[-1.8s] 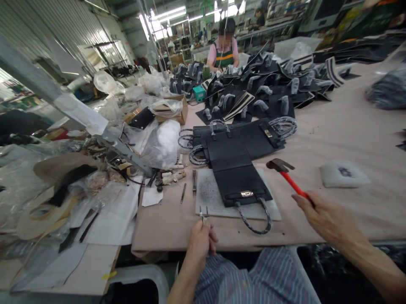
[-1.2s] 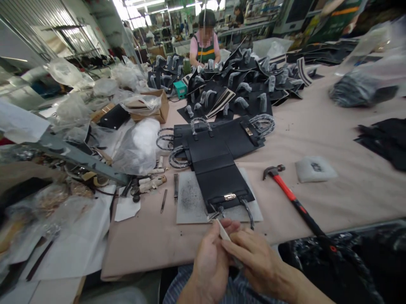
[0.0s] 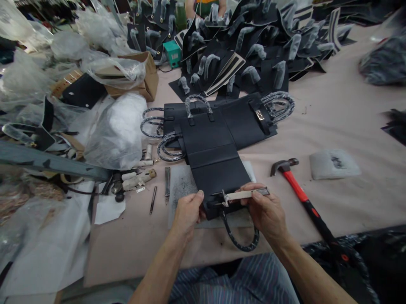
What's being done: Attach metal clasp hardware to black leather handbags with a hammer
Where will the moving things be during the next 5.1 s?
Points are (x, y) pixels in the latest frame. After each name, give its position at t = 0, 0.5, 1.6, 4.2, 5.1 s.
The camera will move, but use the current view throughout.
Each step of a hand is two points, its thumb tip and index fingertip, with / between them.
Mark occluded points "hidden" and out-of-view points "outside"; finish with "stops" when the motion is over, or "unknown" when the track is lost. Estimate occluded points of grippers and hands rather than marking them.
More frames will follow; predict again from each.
two-pronged metal punch: (242, 195) (253, 193) (280, 204) (282, 231) (282, 246)
left hand: (207, 189)/(206, 206) (220, 209)/(203, 183) (220, 214)/(212, 194) (223, 217)/(218, 196) (229, 212)/(213, 190)
right hand: (254, 191)/(248, 190) (267, 189)/(260, 189) (296, 203)/(283, 202) (277, 236)/(286, 230) (264, 234)/(266, 228)

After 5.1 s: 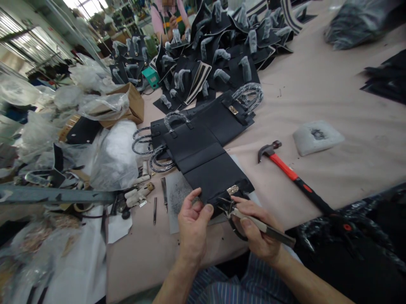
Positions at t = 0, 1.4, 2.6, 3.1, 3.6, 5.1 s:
two-pronged metal punch: (259, 225) (268, 222) (252, 224) (251, 222) (247, 222) (247, 229)
left hand: (212, 206)/(200, 190) (214, 209)/(209, 196) (215, 211)/(197, 186) (213, 213)/(202, 195) (197, 202)/(195, 193) (199, 198)/(193, 194)
right hand: (246, 219)/(242, 212) (249, 216)/(248, 211) (238, 217)/(229, 217) (235, 217)/(228, 213) (232, 217)/(225, 217) (232, 224)/(224, 221)

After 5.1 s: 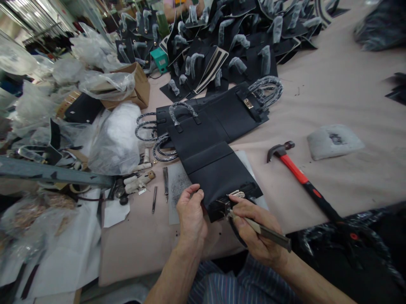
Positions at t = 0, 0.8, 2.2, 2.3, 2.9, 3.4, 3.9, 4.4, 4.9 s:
two-pronged metal punch: (258, 228) (259, 232) (226, 218) (223, 213) (204, 208) (193, 211) (190, 210) (194, 209) (194, 208)
black leather handbag panel with handles: (210, 161) (212, 161) (207, 163) (207, 163) (202, 165) (215, 159) stops
left hand: (205, 191)/(197, 187) (206, 194)/(200, 190) (198, 194)/(200, 190) (199, 196)/(201, 190) (211, 216)/(215, 206) (203, 208)/(202, 205) (203, 207)/(203, 202) (206, 206)/(207, 202) (207, 205)/(207, 202)
right hand: (239, 221)/(233, 218) (241, 225)/(234, 222) (217, 213)/(214, 215) (215, 210)/(211, 211) (213, 209)/(203, 203) (241, 193)/(236, 180) (241, 193)/(236, 184) stops

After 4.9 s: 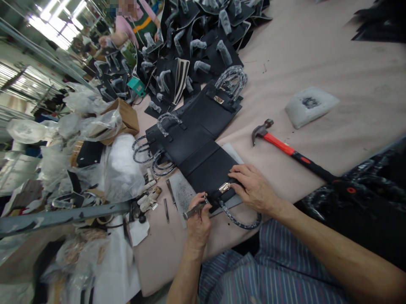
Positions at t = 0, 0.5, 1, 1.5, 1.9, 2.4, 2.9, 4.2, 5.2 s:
two-pronged metal punch: (195, 209) (197, 207) (187, 200) (174, 206) (179, 201) (177, 203) (177, 213) (182, 214) (189, 204)
black leather handbag panel with handles: (203, 160) (203, 160) (200, 163) (193, 162) (195, 161) stops
left hand: (206, 203)/(205, 201) (206, 203)/(206, 199) (197, 201)/(198, 197) (183, 204)/(187, 200) (188, 199)/(192, 197) (186, 200)/(189, 199) (188, 208)/(188, 205) (192, 208)/(191, 205) (197, 202)/(197, 200)
right hand: (233, 183)/(228, 177) (233, 183)/(227, 178) (232, 201)/(225, 186) (242, 185)/(241, 168) (231, 204)/(228, 184) (235, 202)/(234, 193) stops

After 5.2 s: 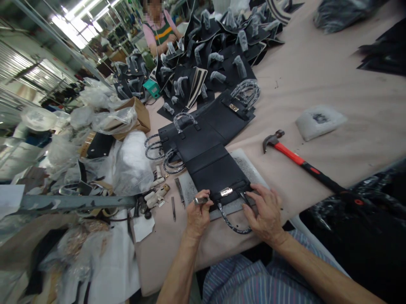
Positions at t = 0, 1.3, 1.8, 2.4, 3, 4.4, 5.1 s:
red and black claw hammer: (306, 166) (302, 171) (271, 185) (260, 203) (264, 220) (308, 176) (308, 176)
two-pronged metal punch: (202, 201) (204, 198) (205, 195) (207, 195) (208, 195) (173, 207) (161, 216)
left hand: (209, 200)/(210, 198) (209, 201)/(210, 196) (209, 201)/(211, 197) (210, 200)/(212, 198) (210, 200)/(213, 196) (178, 208)/(184, 205) (164, 225)/(160, 228)
right hand: (247, 203)/(247, 195) (293, 168)/(302, 172) (263, 190)/(271, 199) (251, 214)/(268, 220) (262, 229)/(266, 227) (238, 207)/(232, 191) (239, 194)/(238, 186)

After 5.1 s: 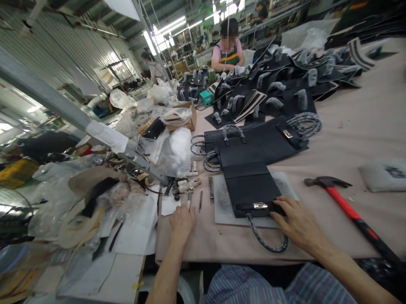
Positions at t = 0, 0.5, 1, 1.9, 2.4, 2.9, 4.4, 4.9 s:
flat metal chisel punch: (211, 188) (211, 188) (211, 188) (211, 188) (211, 188) (211, 188) (228, 190) (237, 200)
left hand: (190, 209)/(185, 211) (234, 204)/(235, 202) (244, 210)/(249, 210) (238, 214)/(248, 215) (237, 216)/(250, 214) (222, 209)/(232, 200) (240, 194)/(234, 193) (246, 202)/(242, 199)
right hand: (273, 211)/(273, 204) (272, 211)/(270, 202) (281, 208)/(274, 208) (282, 209)/(280, 215) (291, 215)/(275, 216) (287, 223)/(273, 206) (282, 220)/(266, 207) (281, 220)/(266, 207)

